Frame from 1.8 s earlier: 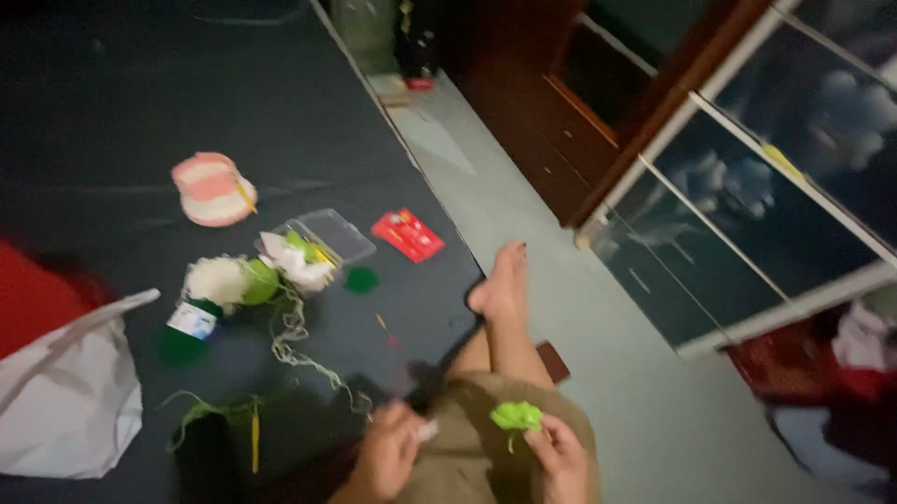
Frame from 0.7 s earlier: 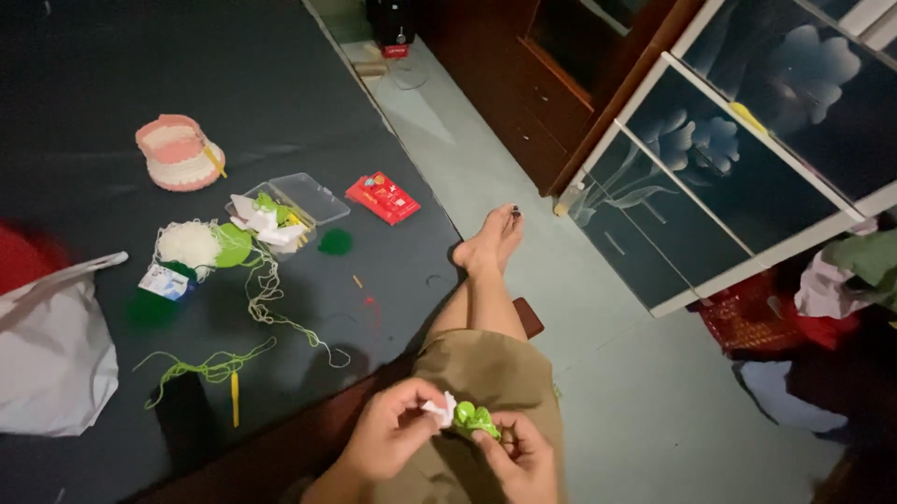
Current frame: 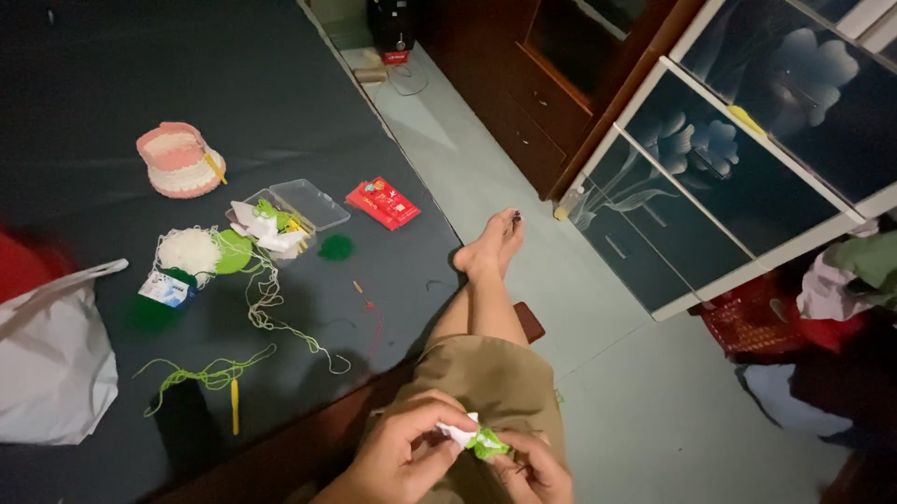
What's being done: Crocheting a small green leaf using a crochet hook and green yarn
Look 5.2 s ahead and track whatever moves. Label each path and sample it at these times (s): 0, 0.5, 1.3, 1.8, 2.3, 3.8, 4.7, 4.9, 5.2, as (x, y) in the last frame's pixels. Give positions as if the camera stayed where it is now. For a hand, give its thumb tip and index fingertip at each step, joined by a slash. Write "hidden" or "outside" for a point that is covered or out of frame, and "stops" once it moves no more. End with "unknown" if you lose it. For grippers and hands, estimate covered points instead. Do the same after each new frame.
small green crocheted leaf: (488, 444) (495, 460) (502, 488) (510, 489) (504, 460) (484, 421) (465, 451) (462, 461) (464, 479)
white paper stuffing scrap: (461, 430) (490, 455) (483, 487) (498, 494) (489, 447) (504, 420) (504, 454) (499, 455) (507, 436)
left hand: (454, 449)/(469, 439) (478, 451)/(481, 454) (477, 500)/(501, 485) (490, 496)/(478, 479) (495, 464)/(486, 449) (478, 441)/(490, 387) (491, 467)/(476, 455) (485, 466)/(466, 468) (479, 455)/(472, 463)
right hand: (493, 463)/(497, 442) (496, 463)/(500, 448) (516, 217)/(516, 219) (513, 215)/(514, 220) (517, 352)/(532, 319) (525, 441)/(513, 437) (523, 457)/(515, 451) (523, 454)/(517, 449) (542, 446)/(534, 431)

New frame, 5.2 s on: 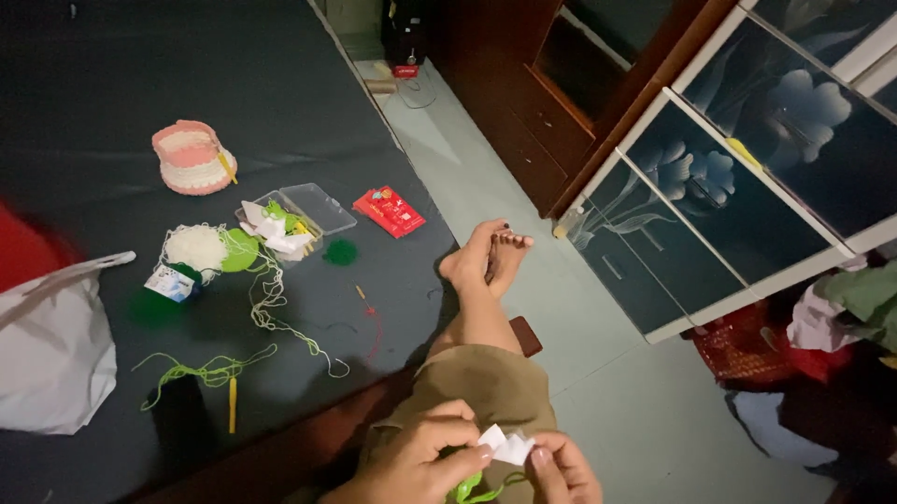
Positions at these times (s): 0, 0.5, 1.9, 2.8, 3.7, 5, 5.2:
small green crocheted leaf: (465, 484) (452, 459) (470, 453) (470, 422) (479, 409) (480, 423) (481, 431)
white paper stuffing scrap: (506, 445) (495, 442) (487, 440) (485, 411) (508, 396) (505, 434) (498, 454)
left hand: (481, 461)/(474, 470) (492, 470)/(495, 426) (484, 444)/(483, 438) (449, 401)/(475, 360) (489, 434)/(486, 420) (485, 449)/(493, 416) (481, 459)/(491, 415)
right hand: (538, 459)/(530, 443) (510, 462)/(509, 453) (487, 458)/(490, 438) (480, 437)/(478, 424) (506, 431)/(504, 428) (510, 441)/(506, 433) (503, 453)/(503, 429)

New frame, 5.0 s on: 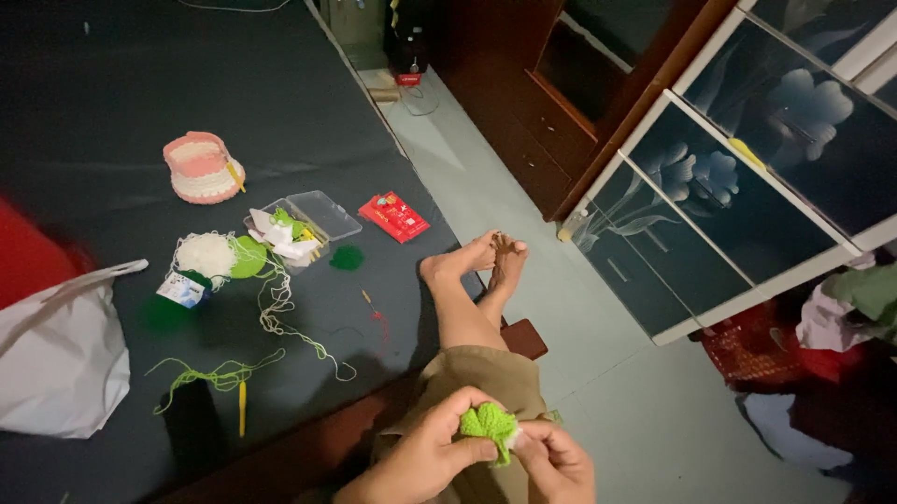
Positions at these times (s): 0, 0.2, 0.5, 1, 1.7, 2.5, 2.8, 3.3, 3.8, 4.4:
small green crocheted leaf: (488, 426) (489, 434) (488, 449) (482, 429) (492, 446) (490, 432) (497, 425) (496, 439) (490, 432) (496, 448)
white paper stuffing scrap: (513, 437) (506, 457) (499, 446) (489, 429) (502, 449) (505, 434) (506, 429) (504, 443) hidden hidden
left hand: (492, 452)/(500, 418) (489, 461)/(498, 418) (478, 472)/(488, 439) (481, 443)/(479, 414) (472, 475)/(496, 434) (494, 434)/(491, 425) (502, 449)/(496, 424) (499, 457)/(500, 435) (490, 450)/(496, 414) (485, 451)/(489, 432)
right hand: (519, 444)/(514, 436) (512, 456)/(511, 432) (504, 460)/(505, 453) (491, 466)/(510, 440) (489, 468)/(500, 449) (489, 464)/(504, 449) (506, 452)/(524, 436) (506, 460)/(518, 452) (512, 475)/(517, 445) (502, 469)/(514, 448)

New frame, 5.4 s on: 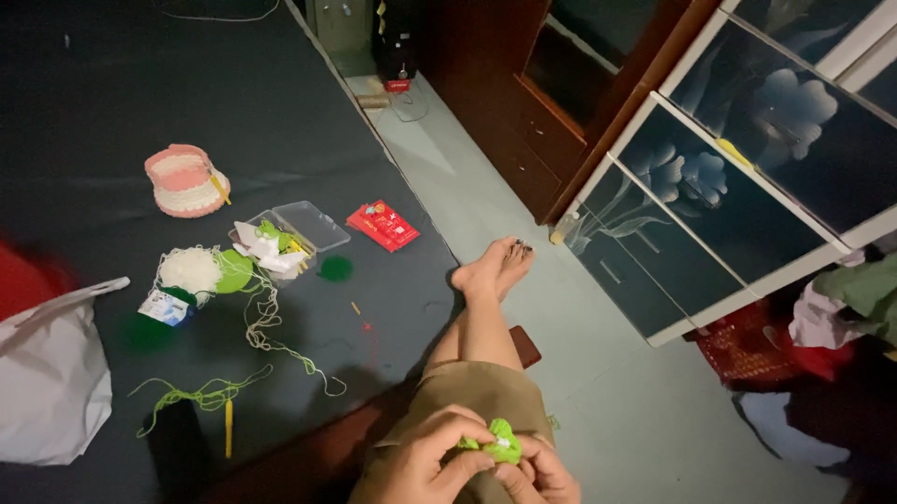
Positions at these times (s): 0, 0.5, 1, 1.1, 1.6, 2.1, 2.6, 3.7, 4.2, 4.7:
small green crocheted leaf: (498, 442) (495, 459) (477, 455) (475, 458) (475, 453) (476, 432) (483, 429) (481, 419) (485, 425) (494, 429)
left hand: (484, 462)/(487, 445) (490, 458)/(482, 424) (478, 441)/(477, 432) (478, 443)/(478, 429) (482, 431)/(486, 439) (486, 423)/(482, 431) (484, 418)/(487, 422) (474, 434)/(478, 400) (473, 437)/(474, 424) (483, 445)/(487, 447)
right hand: (498, 470)/(501, 444) (508, 461)/(500, 456) (504, 447)/(493, 445) (500, 448)/(494, 452) (503, 446)/(504, 453) (494, 436)/(490, 438) (502, 445)/(502, 442) (549, 463)/(545, 454) (614, 476)/(608, 468) (511, 474)/(509, 460)

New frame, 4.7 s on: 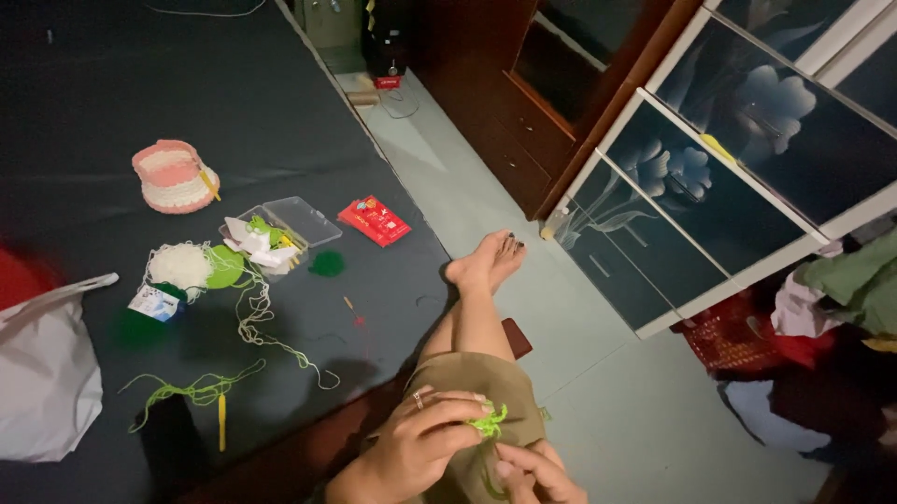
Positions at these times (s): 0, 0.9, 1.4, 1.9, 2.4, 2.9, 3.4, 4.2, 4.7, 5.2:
left hand: (476, 436)/(480, 437) (481, 440)/(486, 438) (477, 439)/(483, 439) (472, 436)/(489, 418) (471, 435)/(486, 421) (476, 433)/(488, 423) (479, 432)/(491, 422) (478, 430)/(497, 410) (476, 436)/(491, 419) (485, 439)/(493, 420)
right hand: (504, 467)/(502, 453) (506, 467)/(496, 443) (502, 463)/(496, 444) (501, 459)/(497, 440) (499, 458)/(496, 442) (499, 458)/(495, 443) (497, 454)/(495, 437) (496, 452)/(494, 435) (496, 455)/(493, 439) (496, 453)/(494, 442)

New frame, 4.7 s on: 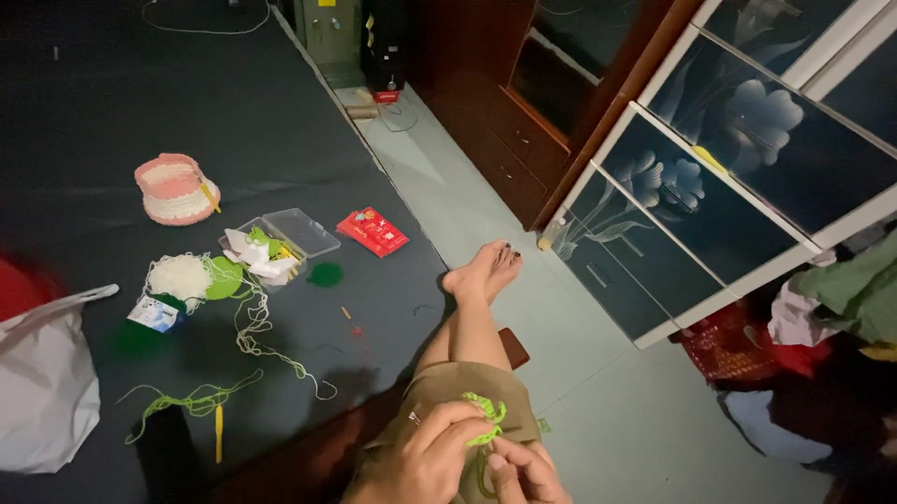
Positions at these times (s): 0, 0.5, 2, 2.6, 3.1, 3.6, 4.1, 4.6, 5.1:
small green crocheted leaf: (485, 417) (486, 420) outside (480, 469) (483, 434) (485, 429) (464, 417) (468, 419) (472, 425)
metal yarn needle: (492, 447) (493, 444) hidden hidden hidden hidden (646, 443) (655, 447) (567, 450)
left hand: (475, 443)/(490, 426) (484, 446)/(492, 427) outside/(487, 498) (480, 487)/(488, 476) (469, 444)/(488, 428) (462, 443)/(478, 435) (454, 432)/(469, 406) (456, 434)/(467, 407) (462, 438)/(468, 425)
right hand: (496, 464)/(493, 448) (495, 462)/(494, 451) (598, 370)/(590, 372) (620, 376)/(610, 375) (539, 466)/(532, 456) (508, 477)/(507, 461) (642, 442)/(635, 440) (657, 442)/(641, 449) (587, 455)/(586, 446)

